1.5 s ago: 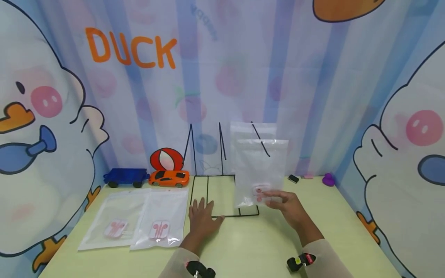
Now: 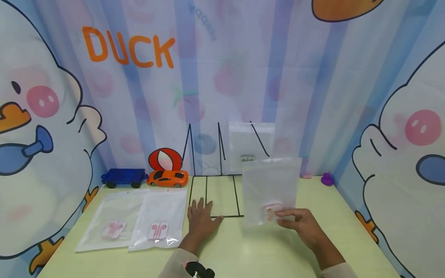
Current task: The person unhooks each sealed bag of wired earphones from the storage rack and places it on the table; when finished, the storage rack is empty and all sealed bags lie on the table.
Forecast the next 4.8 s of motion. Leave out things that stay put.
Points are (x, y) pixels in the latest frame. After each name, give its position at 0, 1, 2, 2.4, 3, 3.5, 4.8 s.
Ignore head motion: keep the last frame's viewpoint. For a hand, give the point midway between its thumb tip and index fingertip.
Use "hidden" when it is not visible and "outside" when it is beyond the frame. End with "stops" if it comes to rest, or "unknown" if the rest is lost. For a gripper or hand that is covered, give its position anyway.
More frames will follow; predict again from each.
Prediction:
sealed bag with pink earphones: (270, 192) (284, 209) (284, 217) (281, 217) stops
right hand: (272, 212) (291, 220) (289, 222) (289, 222) (289, 225) (290, 228) (287, 207)

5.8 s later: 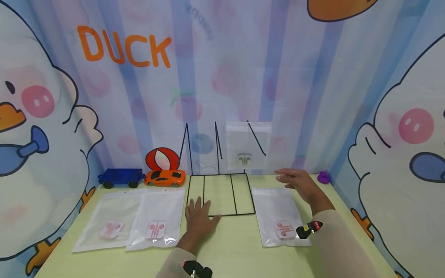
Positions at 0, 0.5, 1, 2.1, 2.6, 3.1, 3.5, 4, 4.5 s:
sealed bag with black earphones: (249, 147) (249, 147) (249, 147) (249, 147) (248, 149) (250, 152) (252, 155) (253, 160) (257, 166)
right hand: (271, 172) (264, 170) (260, 164) (250, 164) (248, 165) (254, 168) (256, 170) (259, 176) (261, 181)

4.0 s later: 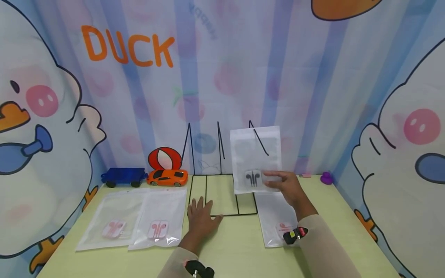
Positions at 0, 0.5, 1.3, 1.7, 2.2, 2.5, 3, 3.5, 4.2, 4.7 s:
sealed bag with black earphones: (256, 160) (259, 166) (263, 178) (265, 184) (267, 190) (272, 193) (284, 203) (301, 207) (316, 211) (322, 211)
right hand: (261, 176) (263, 182) (268, 194) (270, 201) (274, 208) (278, 210) (291, 218) (307, 218) (325, 215) (329, 215)

